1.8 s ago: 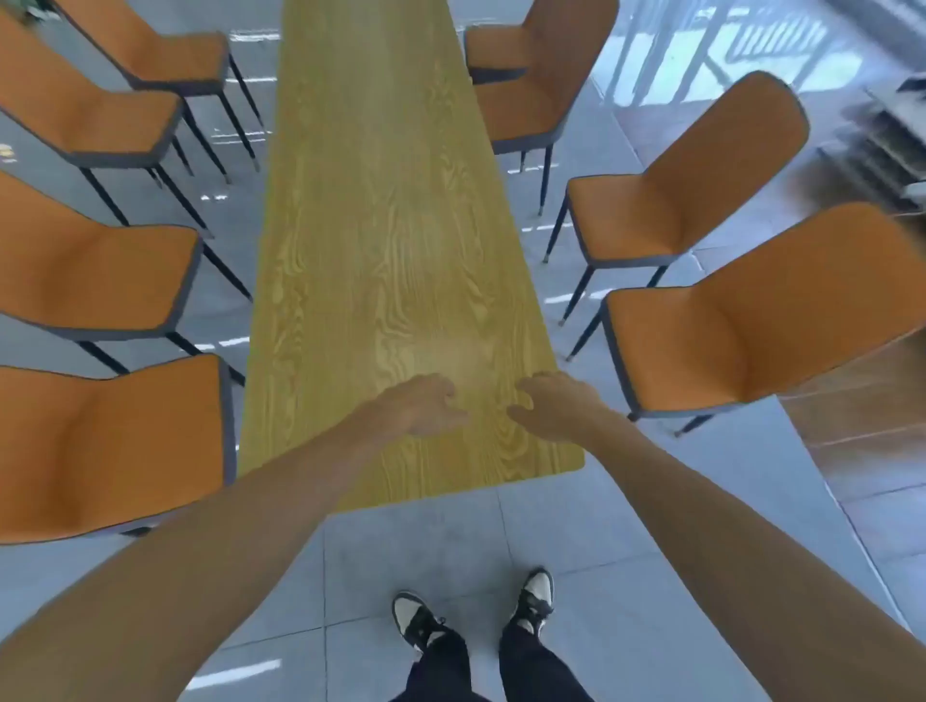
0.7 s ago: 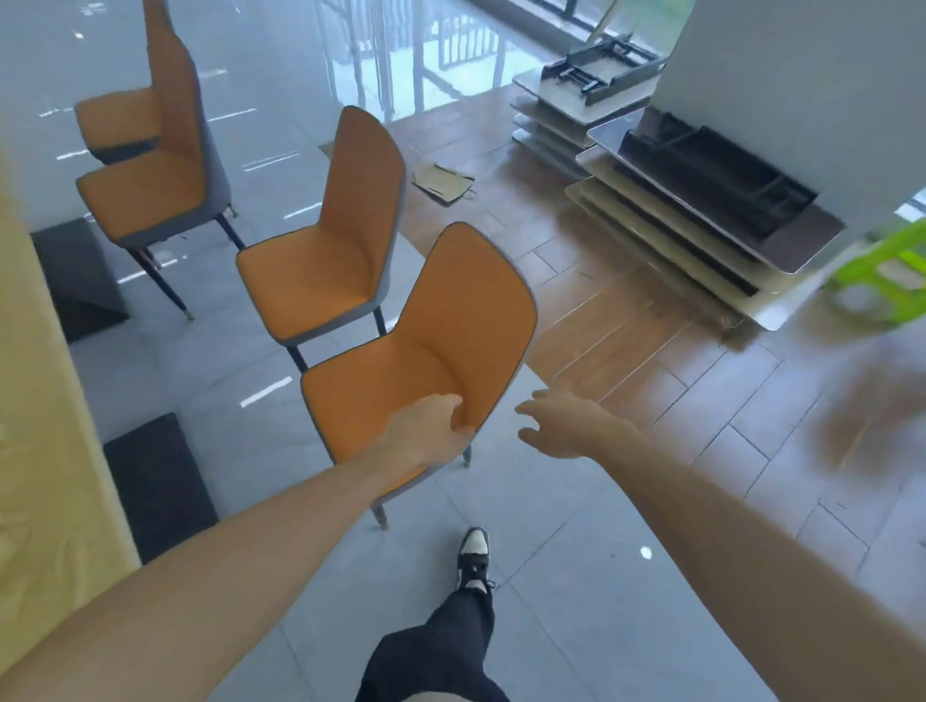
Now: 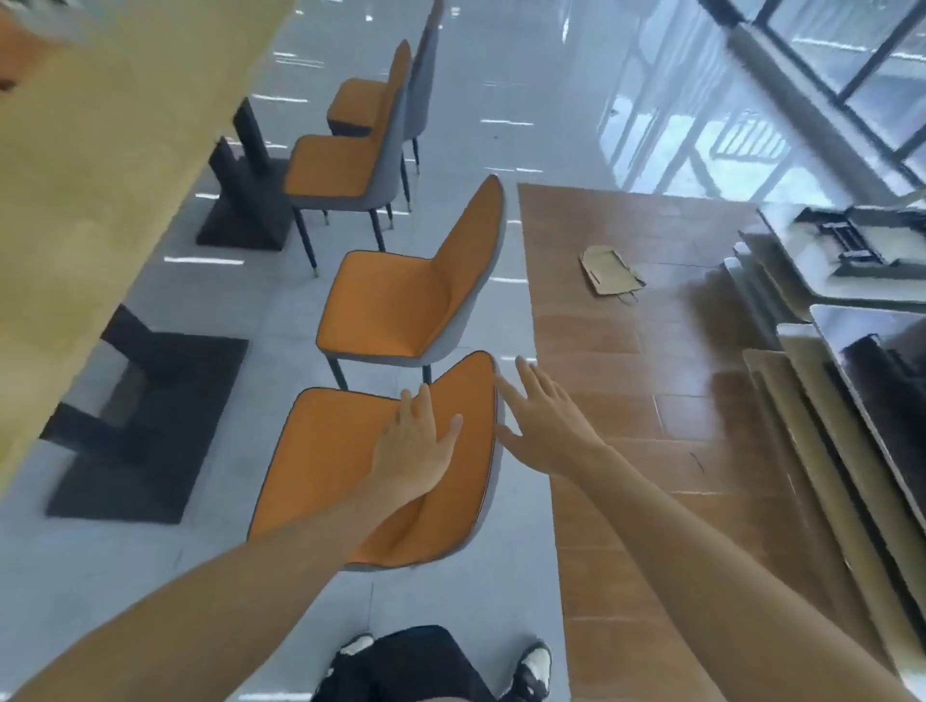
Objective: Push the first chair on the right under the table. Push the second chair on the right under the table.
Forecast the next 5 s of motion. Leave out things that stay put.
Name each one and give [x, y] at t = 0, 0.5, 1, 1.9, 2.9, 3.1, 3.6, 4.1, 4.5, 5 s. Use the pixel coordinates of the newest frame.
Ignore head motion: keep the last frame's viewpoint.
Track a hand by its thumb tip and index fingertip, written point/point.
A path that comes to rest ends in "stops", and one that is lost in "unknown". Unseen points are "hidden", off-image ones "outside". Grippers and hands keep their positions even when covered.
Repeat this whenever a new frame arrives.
orange padded chair: [391, 478] [387, 462] [389, 463] [232, 449] [197, 456] [203, 465] stops
orange padded chair: [420, 297] [420, 297] [420, 297] [420, 297] [420, 297] [420, 297] [420, 297] [418, 298] [372, 307] [273, 316]
left hand: [458, 415]/[421, 384] [464, 421]/[442, 437] [474, 445]/[496, 469] [236, 426]/[265, 451] [214, 400]/[234, 434] [280, 321]/[260, 346] [470, 202]/[448, 226] [487, 229]/[504, 247] [417, 241]/[434, 259] [289, 231]/[308, 261]
right hand: [497, 423]/[502, 369] [489, 393]/[480, 387] [482, 401]/[502, 392] [269, 353]/[290, 347] [236, 346]/[263, 345] [302, 302]/[293, 308] [468, 192]/[450, 194] [489, 203]/[505, 201] [429, 203]/[444, 202] [310, 198]/[328, 200]

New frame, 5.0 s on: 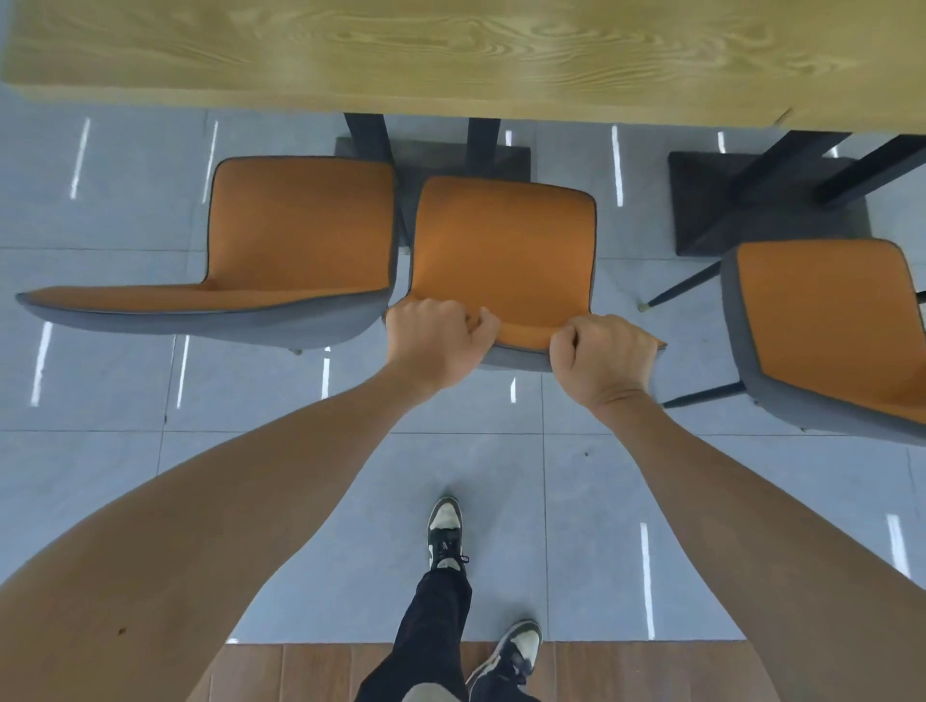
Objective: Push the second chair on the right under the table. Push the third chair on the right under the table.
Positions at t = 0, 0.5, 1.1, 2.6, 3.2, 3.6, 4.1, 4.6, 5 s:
orange padded chair: [503, 282] [512, 253] [445, 246] stops
orange padded chair: [832, 340] [832, 340] [832, 340] [862, 266] [888, 260] [902, 274] stops
left hand: [478, 310]/[445, 349] [528, 268]/[494, 312] outside/[858, 327] outside outside outside outside outside outside
right hand: [580, 328]/[588, 361] [624, 269]/[630, 301] outside outside outside outside outside outside outside

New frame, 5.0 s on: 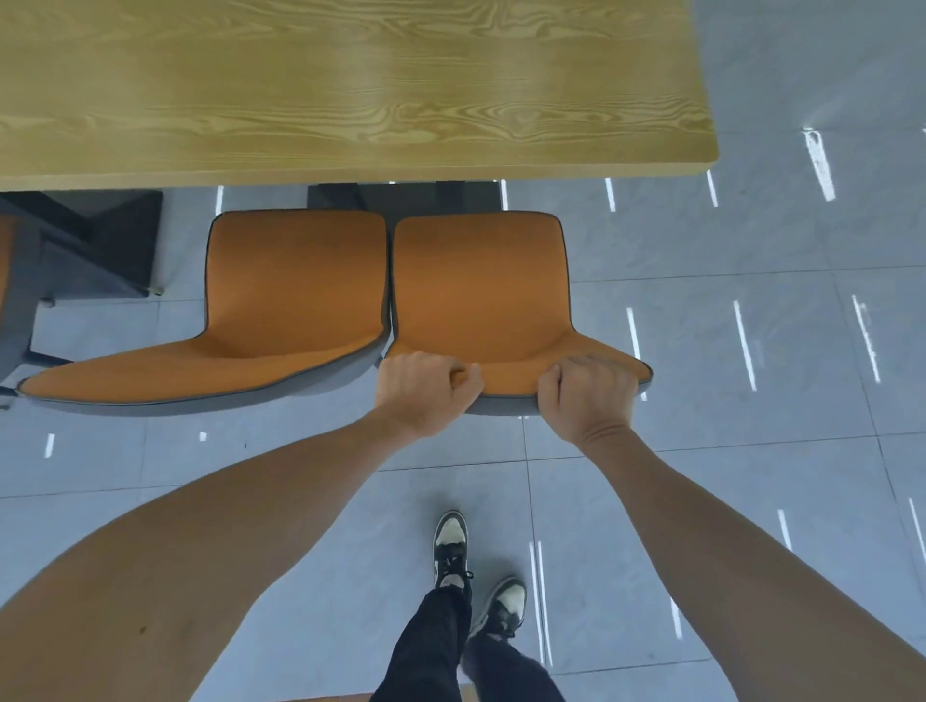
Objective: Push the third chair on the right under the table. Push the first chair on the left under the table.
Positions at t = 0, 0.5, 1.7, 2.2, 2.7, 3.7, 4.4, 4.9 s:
orange padded chair: [489, 318] [500, 307] [761, 126] hidden hidden hidden hidden hidden
left hand: [469, 363]/[436, 395] [501, 344]/[473, 389] outside outside outside outside outside outside
right hand: [563, 367]/[571, 396] [569, 372]/[585, 397] outside outside outside outside outside outside

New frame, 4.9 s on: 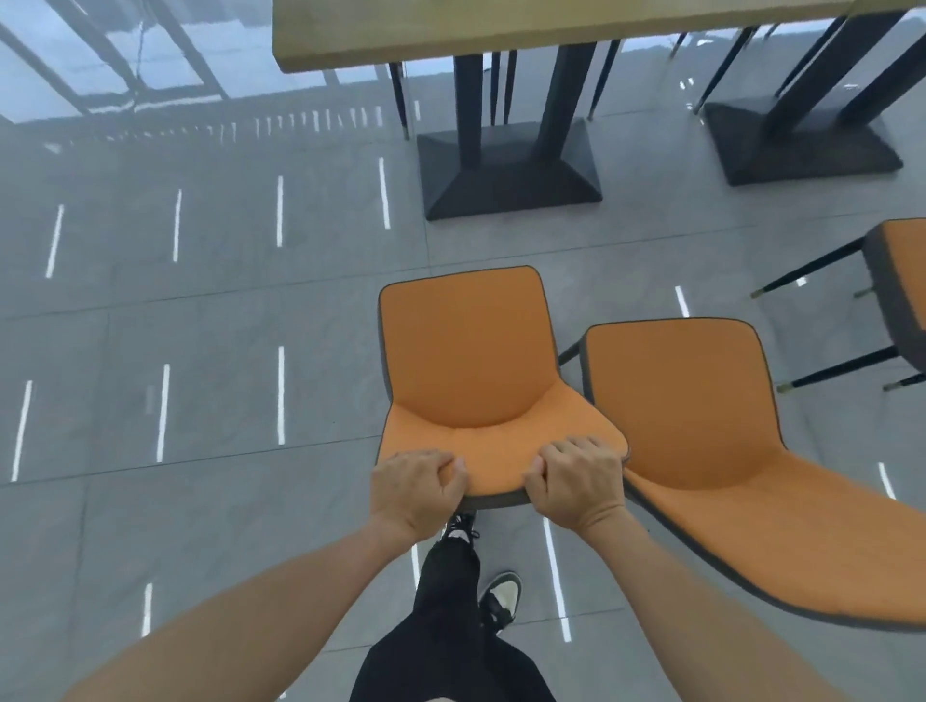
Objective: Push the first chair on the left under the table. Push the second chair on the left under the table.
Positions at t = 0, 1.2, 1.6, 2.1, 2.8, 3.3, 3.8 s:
orange padded chair: [477, 388] [459, 190] [460, 194] [446, 206] stops
orange padded chair: [716, 456] [716, 456] [716, 456] [716, 456] [716, 456] [700, 435] [671, 316]
left hand: [457, 458]/[446, 477] [420, 136]/[406, 170] [440, 142]/[428, 186] [634, 187]/[599, 168] [893, 528]/[817, 478] [887, 559]/[828, 574] [802, 342]/[755, 377]
right hand: [545, 456]/[558, 481] [498, 139]/[508, 166] [505, 139]/[518, 165] [669, 194]/[669, 162] outside/[906, 489] outside [862, 345]/[878, 373]

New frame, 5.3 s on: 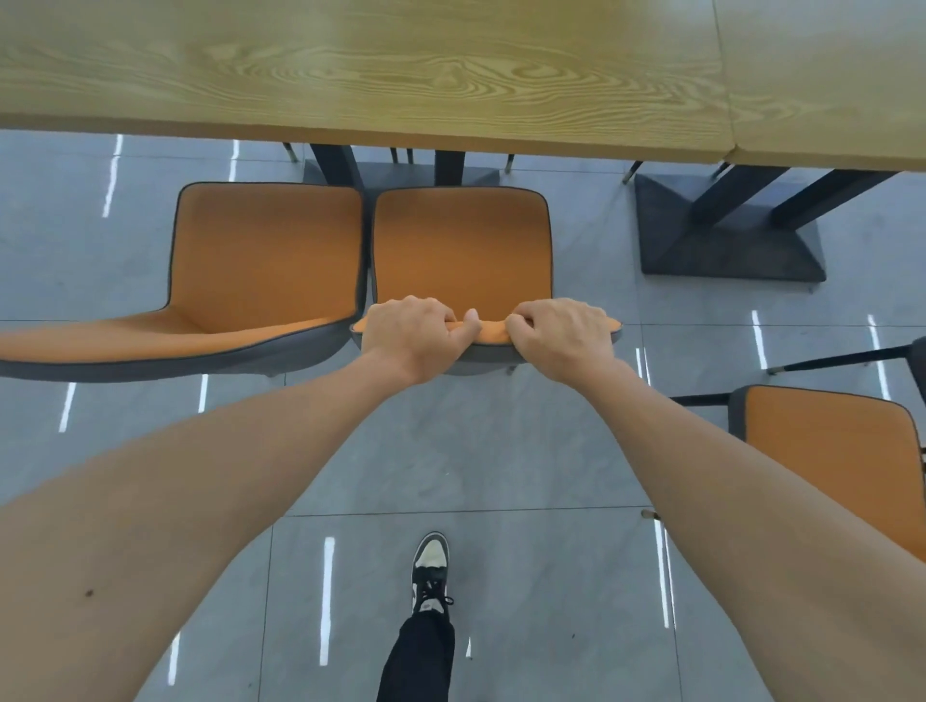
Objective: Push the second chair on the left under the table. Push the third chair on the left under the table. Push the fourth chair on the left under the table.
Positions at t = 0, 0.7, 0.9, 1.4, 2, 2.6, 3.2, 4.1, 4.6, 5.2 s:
orange padded chair: [466, 282] [432, 268] stops
orange padded chair: [846, 463] [846, 463] [846, 463] [846, 463] [815, 506] [822, 379] [825, 287] [840, 300] stops
left hand: [469, 310]/[434, 352] [806, 505]/[736, 450] outside outside outside outside outside outside outside outside
right hand: [525, 316]/[530, 343] outside/[911, 519] outside outside outside outside outside outside outside outside

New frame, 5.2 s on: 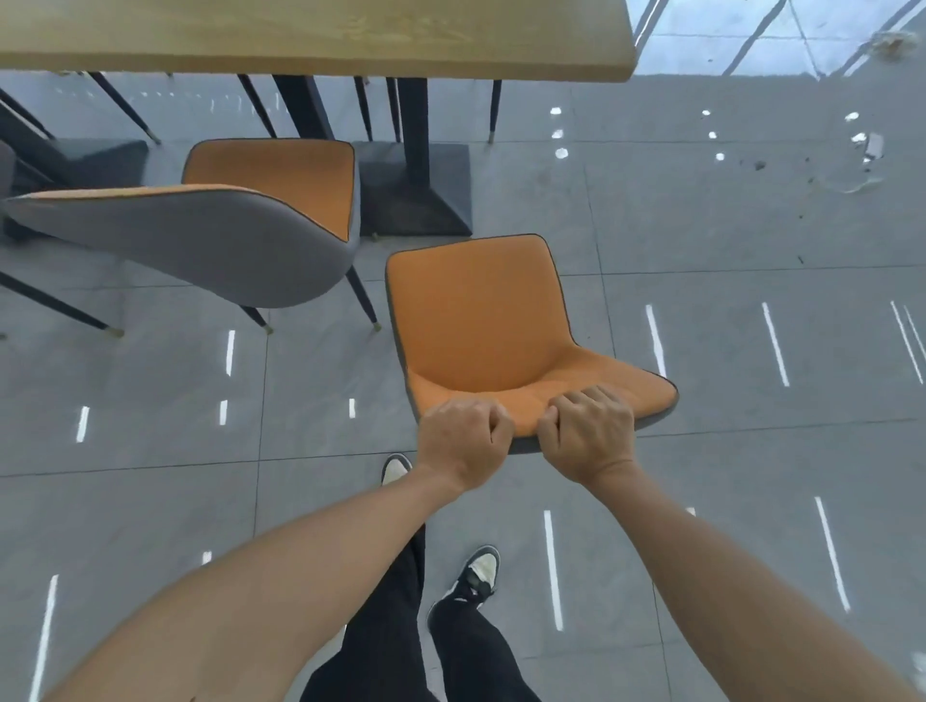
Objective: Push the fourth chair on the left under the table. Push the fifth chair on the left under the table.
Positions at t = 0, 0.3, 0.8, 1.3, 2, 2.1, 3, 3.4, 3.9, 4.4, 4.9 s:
orange padded chair: [246, 224] [246, 224] [246, 224] [246, 224] [246, 224] [246, 224] [237, 203] [229, 196] [218, 184] [167, 158] outside
orange padded chair: [495, 344] [477, 293] [445, 209] [447, 194] [454, 178] [452, 177] [404, 173] [397, 167] [384, 157] [308, 113] [45, 82]
left hand: [492, 407]/[482, 440] [446, 311]/[430, 344] [412, 193]/[397, 223] [416, 187]/[398, 215] [412, 196]/[407, 209] [391, 192]/[382, 188] [244, 218]/[246, 218] [243, 218]/[244, 218] [245, 221]/[244, 220] [171, 174]/[175, 159] outside
right hand: [559, 407]/[568, 433] [508, 322]/[516, 349] [468, 204]/[476, 233] [473, 197]/[480, 222] [432, 209]/[455, 210] [435, 225]/[454, 205] [391, 235]/[392, 232] [401, 242]/[402, 240] [388, 238]/[392, 227] [275, 177]/[306, 188] outside

